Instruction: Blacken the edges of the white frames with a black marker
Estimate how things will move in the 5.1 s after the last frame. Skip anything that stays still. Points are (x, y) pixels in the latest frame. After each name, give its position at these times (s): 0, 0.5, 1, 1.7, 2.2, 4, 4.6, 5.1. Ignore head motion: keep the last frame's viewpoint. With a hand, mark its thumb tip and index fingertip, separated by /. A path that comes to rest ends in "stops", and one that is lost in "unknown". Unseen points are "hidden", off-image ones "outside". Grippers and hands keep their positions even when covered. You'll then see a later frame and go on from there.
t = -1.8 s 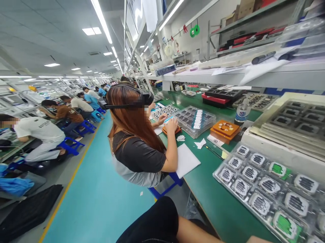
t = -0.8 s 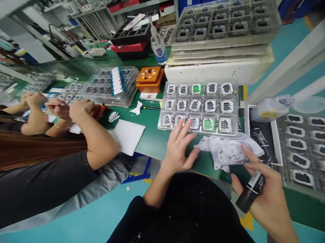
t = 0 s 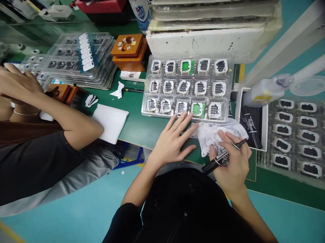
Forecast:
black marker: (224, 157) (221, 158) (212, 158) (210, 157) (207, 158) (257, 183) (212, 164) (205, 161)
small white square frame: hidden hidden hidden hidden hidden (181, 127) (178, 135) (183, 138)
left hand: (196, 147)/(200, 124) (191, 145)/(197, 129) (181, 143)/(174, 150) (180, 143)/(179, 146) (178, 140)/(178, 140) (193, 130)/(193, 130) (187, 142)/(188, 129) (187, 146)/(184, 134)
right hand: (212, 147)/(217, 144) (211, 147)/(215, 144) (207, 147)/(211, 143) (209, 149)/(211, 142) (209, 153)/(209, 143) (251, 177)/(251, 156) (194, 151)/(199, 142) (188, 147)/(190, 142)

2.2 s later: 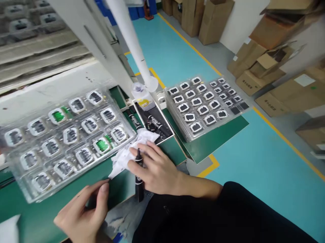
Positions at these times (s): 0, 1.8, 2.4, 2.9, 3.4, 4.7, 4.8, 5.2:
black marker: (139, 175) (154, 176) (114, 196) (112, 195) (112, 195) (113, 197) (113, 197) (116, 196)
small white square frame: hidden (67, 185) (97, 182) (104, 180) (107, 180) (111, 180) stops
left hand: (107, 182)/(109, 182) (83, 177)/(84, 176) (109, 180)/(104, 167) (115, 183)/(100, 176) (117, 182)/(103, 177) (120, 182)/(108, 175) stops
right hand: (140, 168)/(131, 162) (152, 173)/(146, 155) (111, 188)/(92, 185) (106, 189)/(90, 190) (104, 184)/(93, 189) (105, 186)/(92, 192) (105, 185)/(92, 191) (105, 186)/(96, 191)

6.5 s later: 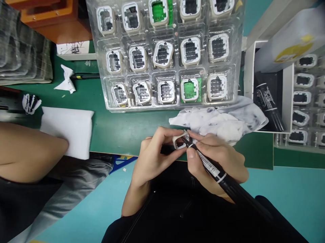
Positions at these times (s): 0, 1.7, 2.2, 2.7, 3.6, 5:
black marker: (221, 177) hidden (228, 188) (229, 178) (242, 190) (176, 136)
left hand: (189, 150)/(181, 134) (191, 153)/(182, 136) (192, 159)/(182, 135) (198, 166)/(185, 136) (190, 160)/(182, 135) (177, 138)/(181, 132)

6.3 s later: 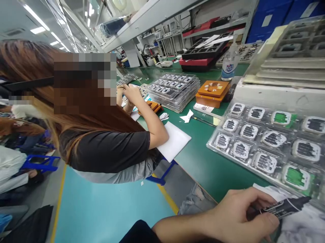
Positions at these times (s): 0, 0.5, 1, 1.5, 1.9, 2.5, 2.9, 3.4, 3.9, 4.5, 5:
black marker: (279, 209) (268, 201) (238, 186) (243, 189) (244, 191) (243, 192) (244, 192) (244, 191) (244, 192) stops
metal tweezers: hidden hidden outside (289, 216) (285, 214) (286, 218) stops
left hand: outside/(281, 209) (273, 210)/(267, 199) (245, 193)/(246, 183) (246, 197)/(255, 188) (245, 196)/(254, 187) (244, 196)/(255, 188) (245, 195)/(254, 188) (243, 193)/(253, 187) (243, 192)/(252, 187) (242, 191)/(247, 188) (243, 191)/(247, 188)

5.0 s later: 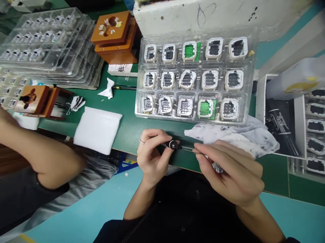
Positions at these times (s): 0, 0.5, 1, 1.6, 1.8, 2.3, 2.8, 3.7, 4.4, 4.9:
left hand: (174, 140)/(171, 139) (176, 141)/(170, 140) (175, 143)/(174, 136) (174, 144)/(174, 132) (175, 145)/(175, 132) (175, 144)/(176, 132) (174, 144)/(177, 130) (175, 149)/(171, 126) (173, 148)/(179, 140) (172, 148)/(180, 140)

